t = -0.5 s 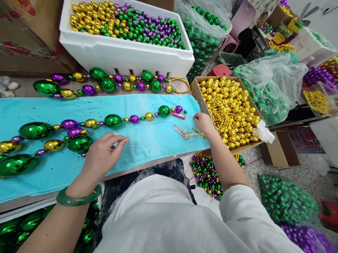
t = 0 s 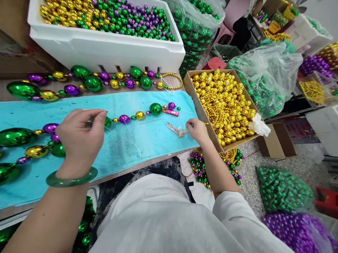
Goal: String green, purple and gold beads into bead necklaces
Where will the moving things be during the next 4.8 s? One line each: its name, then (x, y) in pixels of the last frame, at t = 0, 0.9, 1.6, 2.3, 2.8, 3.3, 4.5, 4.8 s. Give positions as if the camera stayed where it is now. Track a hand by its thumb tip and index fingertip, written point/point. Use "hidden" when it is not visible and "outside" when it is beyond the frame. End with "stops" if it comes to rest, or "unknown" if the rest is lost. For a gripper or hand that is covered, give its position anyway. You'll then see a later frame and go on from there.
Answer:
strand of small gold beads: (205, 124) (205, 124) (195, 128) (199, 124) (202, 121) (195, 124) (184, 129) (190, 128)
small thread snips with cloth tie: (175, 130) (175, 130) (175, 130) (175, 130) (175, 130) (175, 130) (187, 145) (178, 148)
thin white thread: (132, 143) (142, 153) (143, 164) (143, 156) (142, 149) hidden (144, 158) (128, 141)
left hand: (107, 115)/(108, 115) (148, 137)/(149, 134) (162, 135)/(166, 133) (154, 136)/(160, 127) (120, 147)/(98, 141) (158, 121)/(160, 119) (158, 126)/(157, 126) (170, 132)/(168, 133)

